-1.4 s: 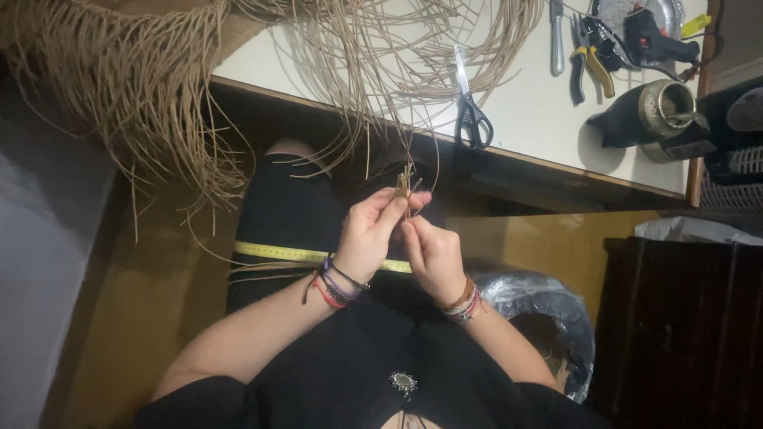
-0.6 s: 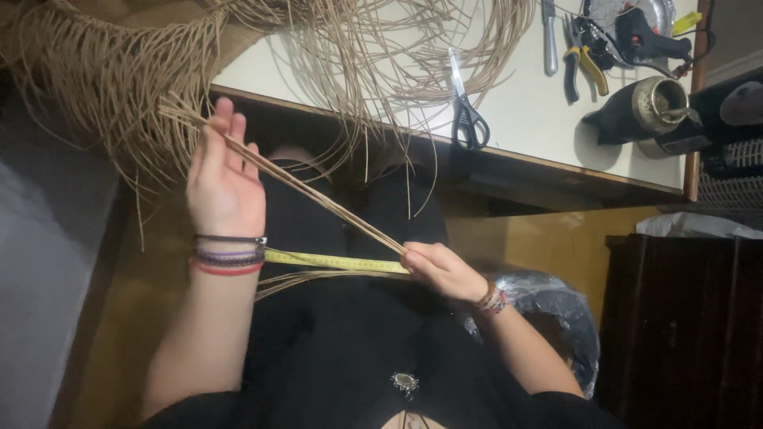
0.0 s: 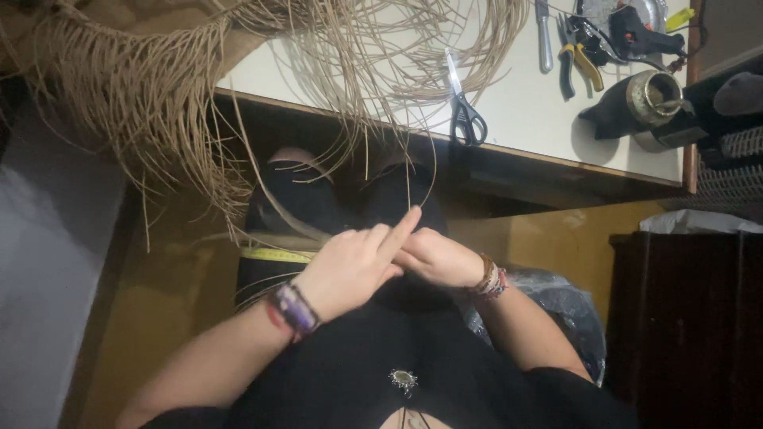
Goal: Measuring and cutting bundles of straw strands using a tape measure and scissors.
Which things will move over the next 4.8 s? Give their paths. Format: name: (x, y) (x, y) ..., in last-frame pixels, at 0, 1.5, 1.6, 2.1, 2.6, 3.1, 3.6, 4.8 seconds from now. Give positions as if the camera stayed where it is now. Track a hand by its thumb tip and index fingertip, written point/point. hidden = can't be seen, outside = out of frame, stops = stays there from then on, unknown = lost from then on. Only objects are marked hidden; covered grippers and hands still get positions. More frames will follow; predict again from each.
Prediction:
bundle of straw strands: (328, 241) (377, 227) (365, 222) (355, 253) (369, 230) (353, 240) (343, 233) (336, 247)
black-handled scissors: (460, 102) (460, 102) (460, 102) (460, 102) (460, 102) (460, 102) (462, 100) (438, 220)
left hand: (402, 271)/(417, 213) (307, 220)/(339, 210) (269, 211)/(302, 201) (419, 264)/(432, 208) (338, 233)/(335, 227) (427, 258)/(433, 209) (405, 203)/(404, 215) (401, 227)/(399, 245)
right hand: (390, 255)/(395, 265) (479, 245)/(475, 248) (492, 239)/(488, 245) (415, 255)/(423, 247) (466, 243)/(464, 242) (431, 241)/(432, 241) (472, 141)/(481, 109) (429, 268)/(425, 247)

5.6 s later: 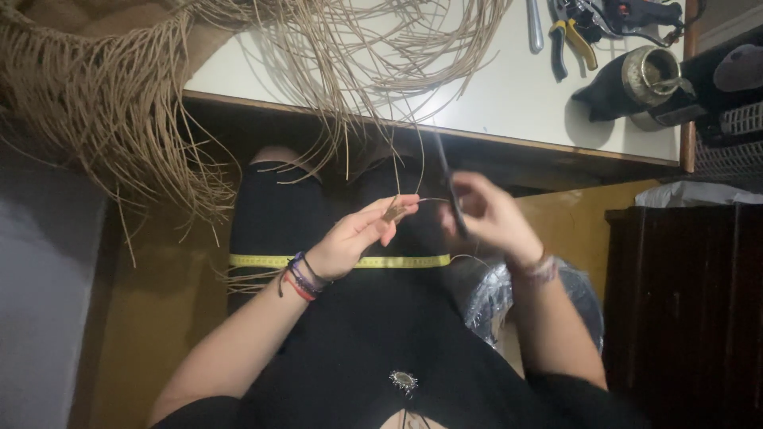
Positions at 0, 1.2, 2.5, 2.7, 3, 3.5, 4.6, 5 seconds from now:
bundle of straw strands: (322, 256) (318, 269) (261, 260) (314, 269) (275, 268) (313, 229) (321, 227) (340, 254)
black-handled scissors: (449, 186) (447, 93) stops
left hand: (388, 220)/(413, 214) (366, 185)/(385, 192) (139, 169)/(154, 159) (309, 226)/(245, 176) (390, 271)/(390, 253) (229, 234)/(233, 227) (285, 241)/(290, 203) (387, 255)/(388, 244)
right hand: (440, 226)/(447, 182) (385, 225)/(387, 227) (426, 246)/(431, 260) (406, 254)/(413, 262) (416, 261)/(426, 268) (492, 252)/(507, 260) (453, 243)/(451, 234) (435, 248)/(431, 240)

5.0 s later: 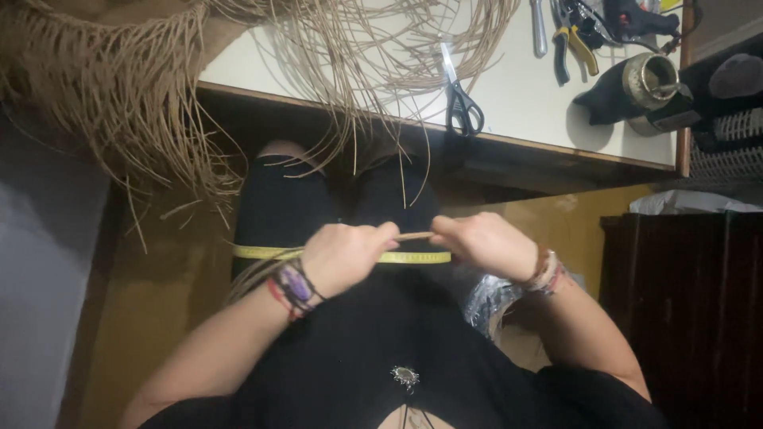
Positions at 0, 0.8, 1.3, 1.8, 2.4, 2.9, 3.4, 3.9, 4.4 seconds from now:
bundle of straw strands: (346, 244) (339, 243) (332, 227) (334, 227) (342, 235) (346, 231) (361, 236) (489, 181) (432, 50)
black-handled scissors: (455, 92) (455, 92) (471, 99) (445, 226) (452, 222) (511, 137) (540, 89) stops
left hand: (393, 246)/(393, 236) (405, 211)/(405, 225) (388, 192)/(389, 196) (401, 199)/(399, 193) (418, 213)/(414, 210) (417, 203)/(415, 201) (437, 207)/(443, 219) (382, 187)/(402, 180) (267, 224)/(275, 244)
right hand: (439, 242)/(435, 234) (466, 134)/(470, 129) (470, 138)/(487, 117) (433, 258)/(420, 245) (433, 244)/(429, 238) (502, 171)/(524, 149) (459, 179)/(455, 155) (447, 171)/(431, 199) (510, 113)/(497, 109)

